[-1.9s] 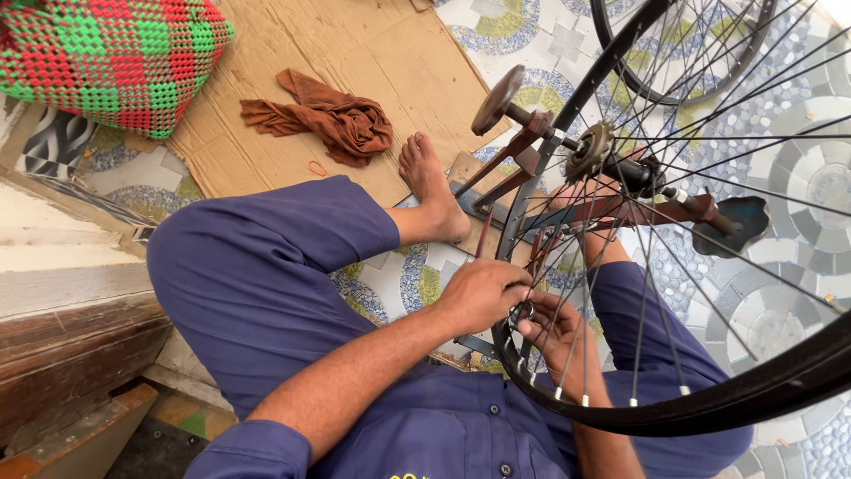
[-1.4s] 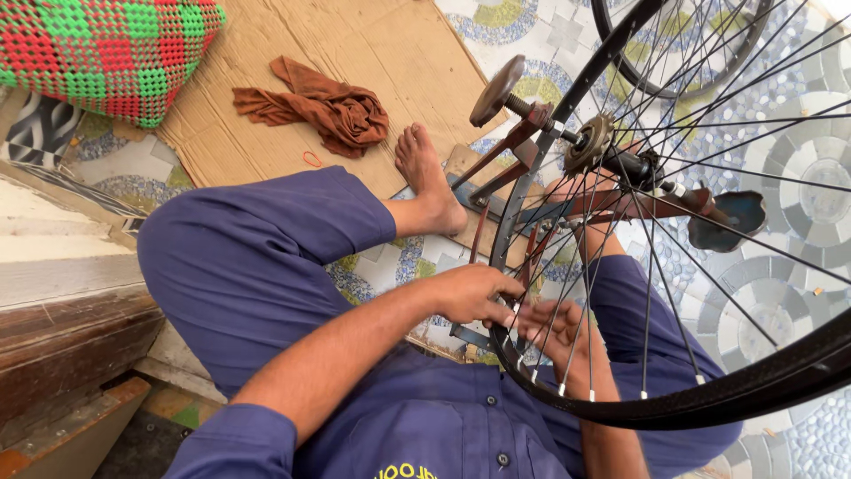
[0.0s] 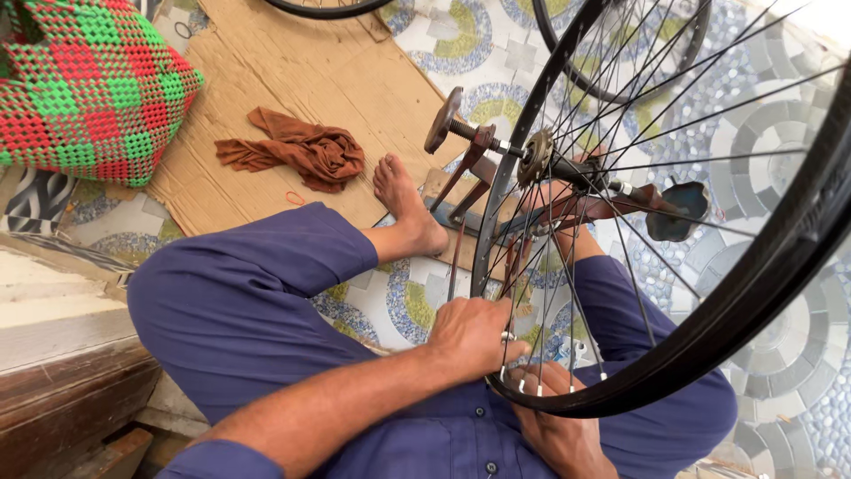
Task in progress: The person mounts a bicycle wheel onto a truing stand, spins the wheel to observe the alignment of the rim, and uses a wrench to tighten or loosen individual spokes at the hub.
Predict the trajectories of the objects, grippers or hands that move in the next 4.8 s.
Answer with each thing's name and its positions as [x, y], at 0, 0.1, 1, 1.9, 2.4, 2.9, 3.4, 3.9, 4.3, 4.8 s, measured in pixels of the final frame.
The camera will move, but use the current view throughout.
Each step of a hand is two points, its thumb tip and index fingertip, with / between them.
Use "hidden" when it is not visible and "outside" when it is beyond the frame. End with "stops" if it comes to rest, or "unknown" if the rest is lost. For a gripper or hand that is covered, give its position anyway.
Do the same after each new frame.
small round silver spoke wrench: [508, 338] [509, 339] [504, 332] [508, 315] [501, 316] [507, 319] [501, 301] [498, 313] [496, 323] [504, 312]
left hand: [528, 358]/[502, 325] [527, 351]/[507, 311] [494, 305]/[493, 282] [509, 298]/[508, 291] [503, 336]/[503, 310] [506, 328]/[497, 303] [514, 269]/[510, 252] [526, 294]/[514, 252] stops
right hand: [506, 389]/[513, 379] [506, 388]/[514, 379] [503, 347]/[505, 325] [504, 325]/[507, 305] [514, 356]/[523, 332] [521, 333]/[525, 315] [502, 306]/[506, 297] [502, 327]/[499, 317] [493, 329]/[488, 309] [510, 320]/[511, 300]

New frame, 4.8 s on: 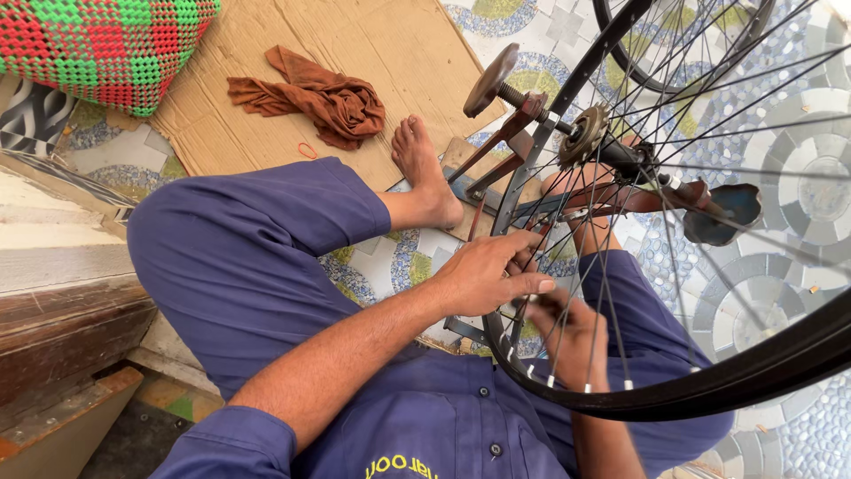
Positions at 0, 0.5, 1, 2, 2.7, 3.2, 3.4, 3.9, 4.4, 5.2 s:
small round silver spoke wrench: [519, 305] [511, 318] [507, 317] [516, 335] [505, 318] [508, 323] [505, 319] [508, 323] [504, 329] hidden
left hand: [548, 287]/[538, 241] [540, 279]/[533, 238] [539, 279]/[535, 235] [549, 286]/[539, 242] [538, 279]/[532, 233] [544, 280]/[536, 239] [540, 278]/[532, 232] [539, 281]/[530, 235] [545, 284]/[534, 245] [532, 290]/[514, 243]
right hand: [525, 313]/[528, 293] [514, 321]/[516, 301] [497, 325]/[516, 313] [520, 350]/[513, 319] [493, 322]/[502, 308] [501, 340]/[506, 321] [486, 318]/[508, 322] [497, 326]/[500, 310] [498, 342]/[503, 322] [510, 298]/[507, 279]

